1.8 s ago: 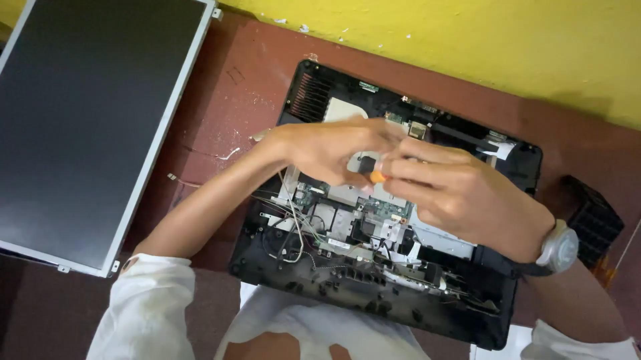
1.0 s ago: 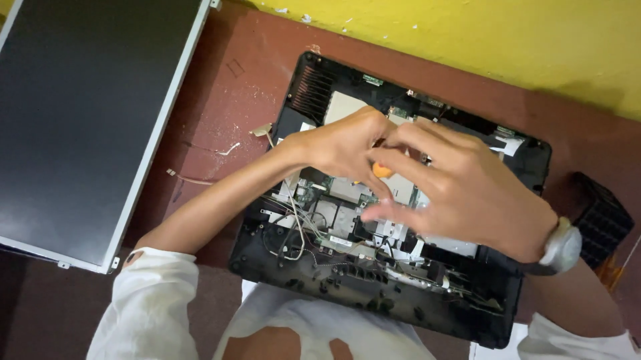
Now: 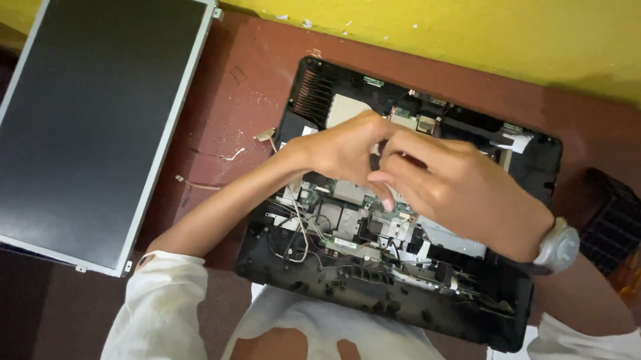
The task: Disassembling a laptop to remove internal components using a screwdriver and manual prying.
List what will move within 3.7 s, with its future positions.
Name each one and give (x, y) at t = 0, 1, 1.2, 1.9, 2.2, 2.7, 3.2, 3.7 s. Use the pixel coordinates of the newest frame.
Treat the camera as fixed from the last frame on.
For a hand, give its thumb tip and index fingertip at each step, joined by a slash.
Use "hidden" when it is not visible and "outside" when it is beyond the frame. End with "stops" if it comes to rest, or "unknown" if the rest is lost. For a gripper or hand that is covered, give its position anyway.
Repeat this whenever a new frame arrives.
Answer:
orange screwdriver with red cap: hidden hidden (383, 167) (423, 135) (421, 132) (414, 131) (404, 132) (409, 141)
left hand: (393, 217)/(416, 173) (396, 195)/(400, 169) (384, 205)/(408, 155) (360, 164)/(376, 159) (366, 184)/(367, 168) (366, 184)/(358, 173) (369, 181)/(357, 166) (75, 158)/(68, 147)
right hand: (376, 180)/(403, 178) (399, 189)/(360, 194) (369, 183)/(368, 154) (412, 150)/(440, 115) (414, 150)/(432, 115) (408, 151)/(424, 117) (392, 147)/(414, 113) (402, 149)/(419, 125)

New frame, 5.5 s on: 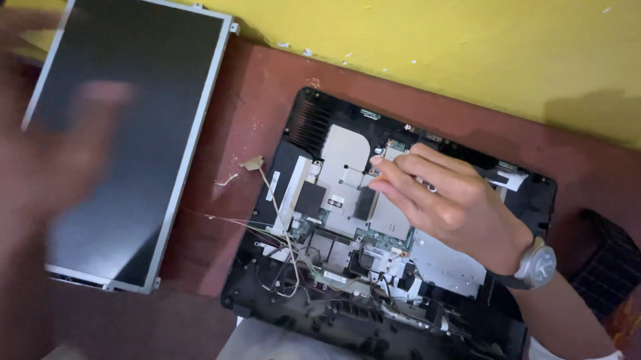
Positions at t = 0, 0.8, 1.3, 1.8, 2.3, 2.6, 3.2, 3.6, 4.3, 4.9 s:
orange screwdriver with red cap: (381, 179) (396, 192) (392, 180) (391, 169) (393, 172) (398, 178) (386, 176) (398, 175) (494, 213) (606, 194)
metal motherboard shield plate: (362, 188) (362, 188) (362, 188) (362, 188) (362, 188) (362, 188) (362, 188) (362, 188) (381, 196) (255, 58)
left hand: (170, 85)/(135, 27) (297, 174)/(292, 152) (388, 198)/(447, 156) (398, 213)/(417, 167) (397, 215)/(409, 168) (393, 201)/(430, 164) (389, 215)/(443, 157) (400, 207)/(417, 166) (386, 161)/(387, 165) (221, 3)/outside
right hand: (370, 189)/(372, 163) (383, 208)/(399, 173) (384, 193)/(398, 177) (393, 186)/(391, 154) (411, 182)/(405, 155) (405, 197)/(393, 164) (427, 172)/(398, 170) (392, 194)/(402, 167) (542, 219)/(503, 235) (609, 215)/(617, 210)

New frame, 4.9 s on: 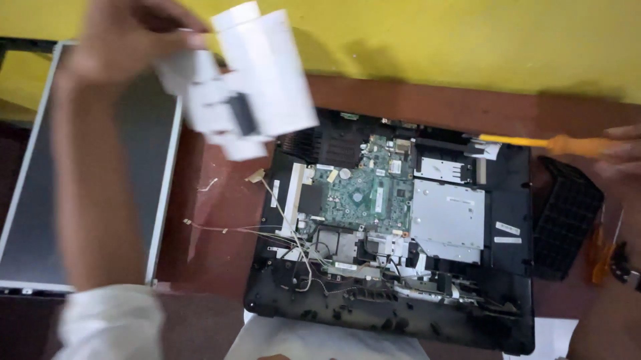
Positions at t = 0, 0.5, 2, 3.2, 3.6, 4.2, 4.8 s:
orange screwdriver with red cap: (571, 145) (514, 174) (457, 185) (460, 179) (444, 198) (405, 203) (403, 205)
metal motherboard shield plate: (240, 85) (126, 97) (147, 83) stops
left hand: (205, 46)/(203, 32) (116, 62)/(116, 51) (381, 222)/(395, 198) (362, 192)/(357, 171) (375, 202)/(381, 201) (366, 202)/(371, 180) (364, 211)/(367, 177)
right hand: (578, 163)/(583, 157) (547, 194)/(548, 180) (455, 194)/(474, 171) (461, 188)/(488, 162) (425, 210)/(420, 195) (381, 201)/(394, 196) (394, 203)/(386, 188)

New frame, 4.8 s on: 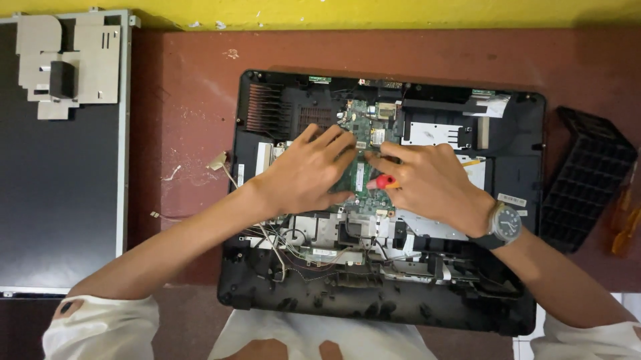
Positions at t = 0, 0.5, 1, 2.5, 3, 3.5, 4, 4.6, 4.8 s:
orange screwdriver with red cap: (394, 184) (392, 188) (389, 184) (395, 182) (399, 172) (417, 157) (349, 161) stops
green RAM stick: (360, 176) (360, 182) (358, 176) (356, 175) (212, 131) (197, 92) (189, 92) stops
left hand: (349, 194)/(350, 155) (350, 200)/(351, 149) (348, 198)/(357, 144) (345, 193)/(345, 141) (219, 166)/(190, 105) (198, 121)/(178, 61) (317, 164)/(311, 150) (323, 155)/(317, 150) (326, 153)/(315, 150)
right hand: (383, 183)/(374, 165) (387, 182)/(376, 170) (366, 195)/(369, 170) (368, 201)/(371, 162) (369, 205)/(365, 137) (391, 176)/(380, 128) (340, 157)/(333, 154) (348, 154)/(345, 157) (348, 154)/(349, 156)

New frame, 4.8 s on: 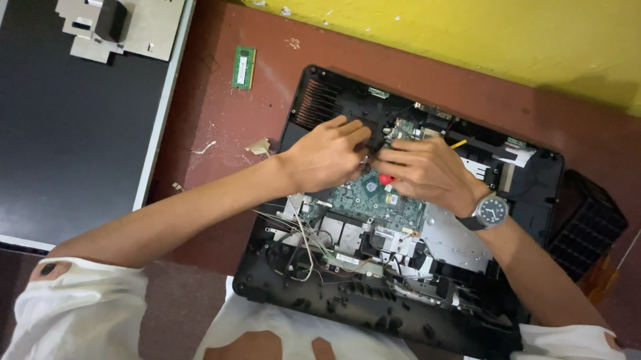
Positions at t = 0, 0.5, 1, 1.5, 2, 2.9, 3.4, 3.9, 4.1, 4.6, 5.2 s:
orange screwdriver with red cap: (391, 179) (392, 178) (429, 181) (480, 166) (463, 173) (519, 160) (514, 162) (509, 165) (505, 164) (463, 166) (432, 185)
silver coin cell battery: (365, 161) (318, 141) (272, 121) (227, 101) stops
left hand: (366, 164)/(355, 158) (363, 161)/(354, 156) (367, 156)/(360, 152) (202, 107)/(221, 93) (352, 144)/(363, 143) (406, 161)/(405, 168) (402, 161)/(406, 161) (398, 154)/(405, 159) (406, 155)/(419, 156) (404, 145)/(404, 149) (416, 148)/(419, 152)
right hand: (388, 170)/(386, 171) (389, 165)/(385, 171) (413, 166)/(403, 169) (456, 150)/(449, 147) (453, 169)/(438, 153) (497, 166)/(496, 130) (487, 167)/(490, 131) (483, 169)/(485, 133) (473, 170)/(482, 129) (444, 166)/(443, 150) (425, 187)/(418, 172)

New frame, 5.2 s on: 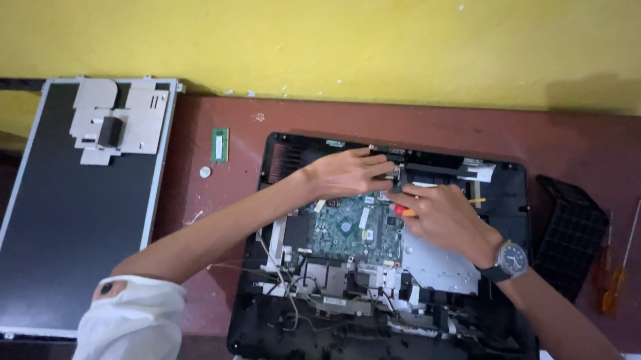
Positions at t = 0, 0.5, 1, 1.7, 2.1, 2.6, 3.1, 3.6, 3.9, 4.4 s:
orange screwdriver with red cap: (408, 211) (409, 208) (408, 203) (432, 168) (422, 169) (414, 170) (398, 178) (395, 179) (410, 173) (413, 180)
left hand: (382, 180)/(385, 183) (370, 173)/(388, 175) (360, 193)/(363, 188) (368, 241)/(387, 204) (365, 238)/(379, 213) (363, 235)/(372, 216) (368, 222)/(357, 218) (400, 193)/(426, 159) (413, 203)/(406, 178) (406, 199)/(403, 187)
right hand: (402, 214)/(392, 201) (393, 210)/(392, 205) (401, 210)/(401, 204) (428, 178)/(431, 154) (420, 171)/(426, 146) (413, 171)/(423, 143) (389, 175)/(419, 163) (429, 176)/(380, 170) (396, 187)/(397, 157) (413, 201)/(410, 164)

